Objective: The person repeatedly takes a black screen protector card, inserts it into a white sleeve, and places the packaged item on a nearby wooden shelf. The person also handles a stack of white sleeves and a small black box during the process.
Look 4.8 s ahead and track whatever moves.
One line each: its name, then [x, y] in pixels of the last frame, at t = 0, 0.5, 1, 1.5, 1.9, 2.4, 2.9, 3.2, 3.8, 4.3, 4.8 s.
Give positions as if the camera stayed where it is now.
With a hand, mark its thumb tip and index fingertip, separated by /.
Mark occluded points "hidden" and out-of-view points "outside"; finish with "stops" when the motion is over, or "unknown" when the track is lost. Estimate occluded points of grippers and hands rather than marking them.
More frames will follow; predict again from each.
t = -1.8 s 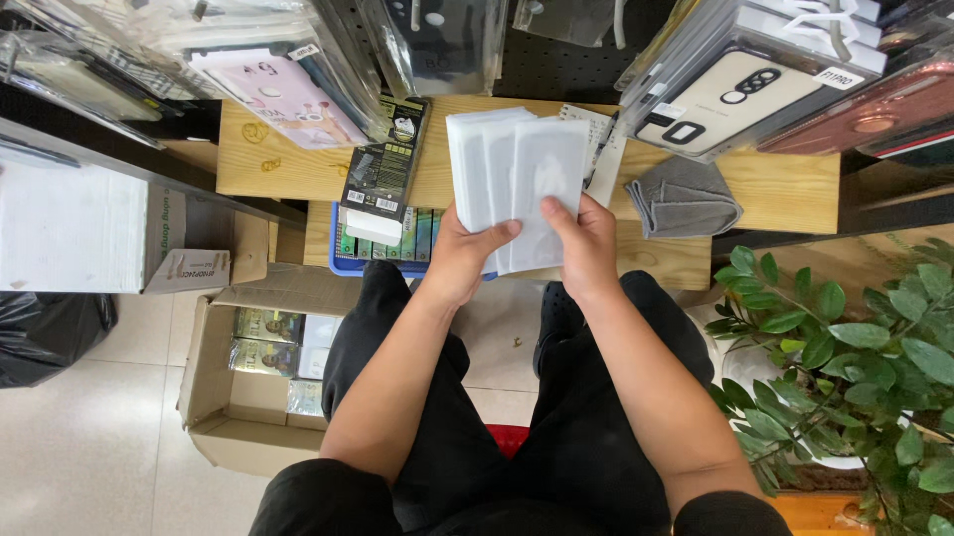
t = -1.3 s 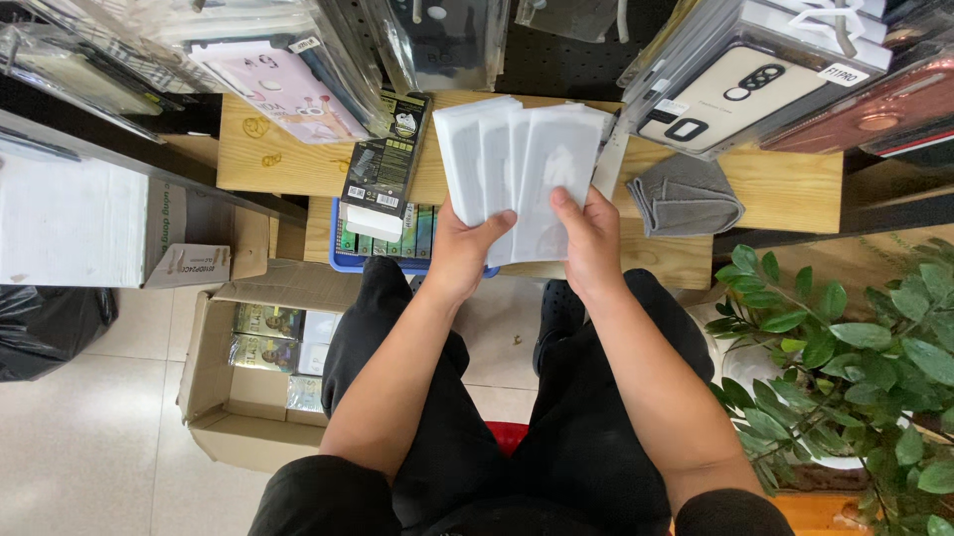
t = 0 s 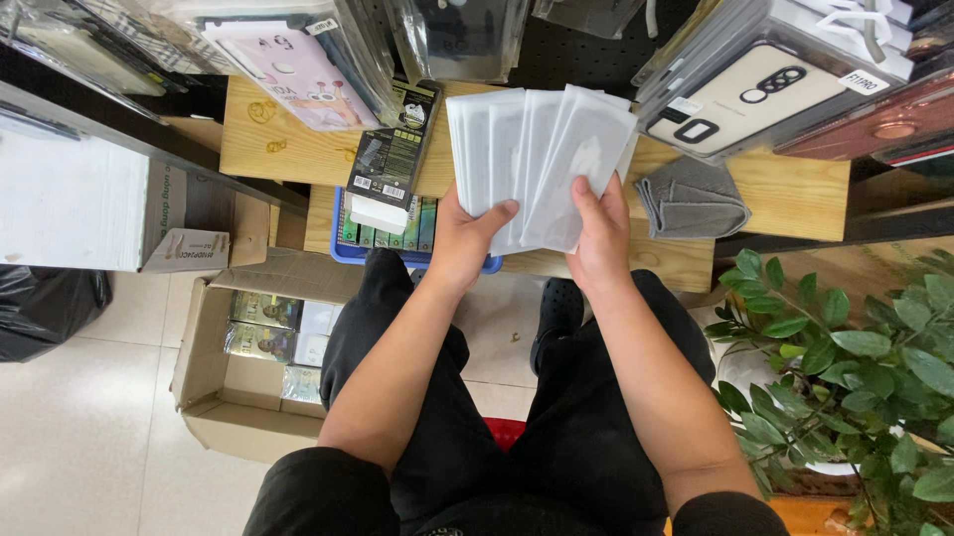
stack of white sleeves: [537, 168] [542, 168] [536, 164] [532, 164] [531, 168] [534, 165] [547, 159] [523, 143] [513, 144] [500, 154] [514, 148]
left hand: [511, 204]/[502, 174] [495, 196]/[498, 174] [487, 186]/[492, 171] [490, 183]/[493, 172] [502, 182]/[495, 174] [503, 179]/[496, 178] [517, 178]/[507, 158] [535, 164]/[487, 111] [537, 158]/[489, 112] [506, 137]/[486, 137] [485, 143]/[494, 135]
right hand: [580, 169]/[584, 154] [583, 169]/[589, 153] [580, 171]/[585, 153] [569, 172]/[571, 157] [565, 171]/[569, 156] [563, 168]/[568, 152] [556, 167]/[564, 147] [531, 165]/[537, 145] [508, 165]/[529, 142] [495, 176]/[512, 151] [505, 174]/[527, 138]

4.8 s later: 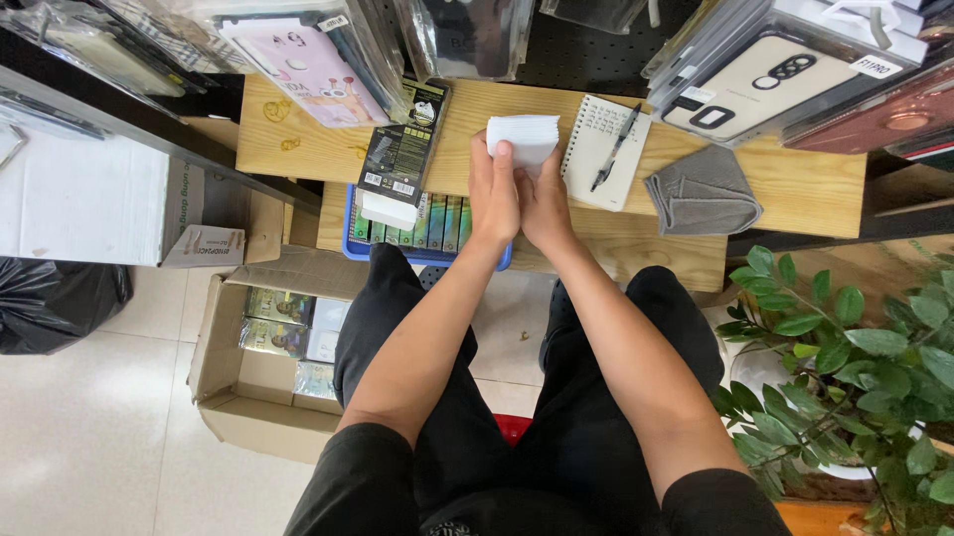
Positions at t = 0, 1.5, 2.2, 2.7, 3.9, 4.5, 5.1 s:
stack of white sleeves: [523, 144] [532, 154] [529, 162] [533, 168] [549, 174] [593, 209] [520, 238]
black screen protector box: [405, 144] [405, 144] [405, 144] [405, 144] [484, 164] [487, 155] [453, 141]
left hand: [494, 138]/[503, 131] [536, 171]/[505, 138] [544, 165]/[519, 149] [527, 175]/[515, 158] [503, 196]/[447, 156] [502, 167]/[470, 162] [475, 151]/[446, 159]
right hand: [514, 171]/[536, 135] [533, 175]/[543, 152] [530, 191]/[538, 169] [535, 198]/[542, 172] [547, 190]/[552, 162] [580, 244]/[577, 194] [530, 268]/[543, 250]

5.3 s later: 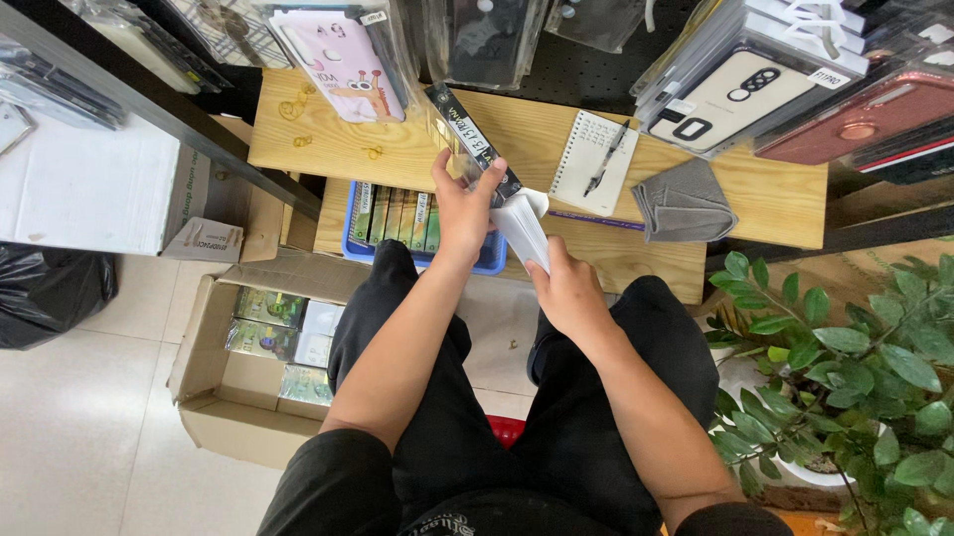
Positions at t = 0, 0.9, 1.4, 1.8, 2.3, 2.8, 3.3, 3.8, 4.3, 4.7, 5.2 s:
stack of white sleeves: [526, 238] [525, 232] [543, 240] [545, 221] [538, 206] [540, 198] [542, 191] [533, 156] [535, 157] hidden hidden
black screen protector box: [471, 144] [465, 152] [502, 164] [476, 160] [464, 167] [468, 177] [547, 188] [531, 169] [539, 176] stops
left hand: [502, 158]/[448, 152] [490, 153]/[432, 156] [549, 196]/[476, 166] [511, 168]/[459, 177] [502, 170]/[450, 179] [492, 179]/[454, 185] [480, 168]/[528, 188] [530, 186]/[492, 132] [529, 173]/[500, 121] [527, 164]/[505, 147] [523, 163]/[521, 140]
right hand: [533, 266]/[545, 253] [533, 258]/[547, 248] [536, 249]/[551, 238] [540, 233]/[552, 210] [538, 220]/[558, 200] [508, 233]/[527, 188] [539, 205]/[564, 178] [540, 176]/[564, 146] [555, 176]/[570, 151] [560, 176]/[572, 158] [575, 172]/[581, 151]

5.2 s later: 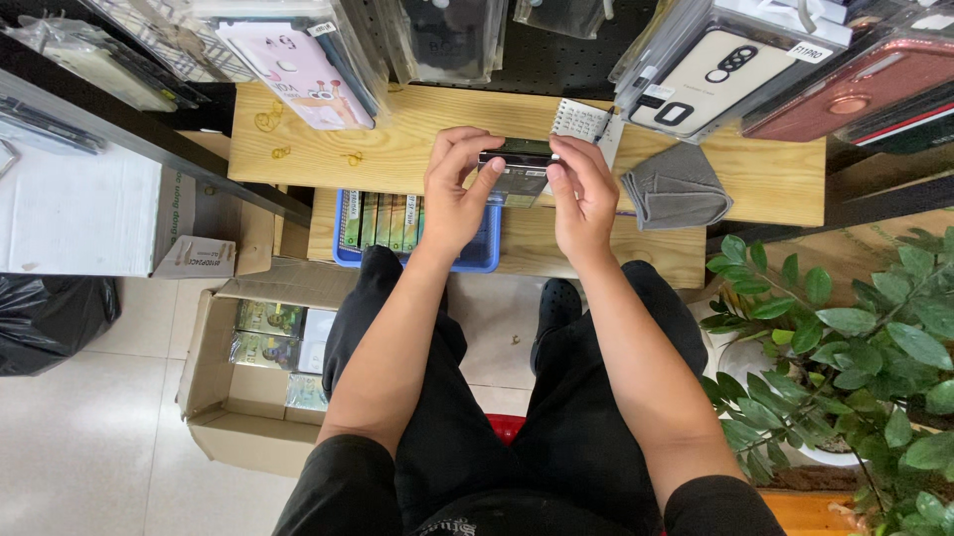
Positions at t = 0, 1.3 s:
black screen protector box: [520, 168] [498, 154]
left hand: [501, 158]/[497, 134] [475, 182]/[485, 154]
right hand: [555, 164]/[560, 141] [510, 227]/[516, 209]

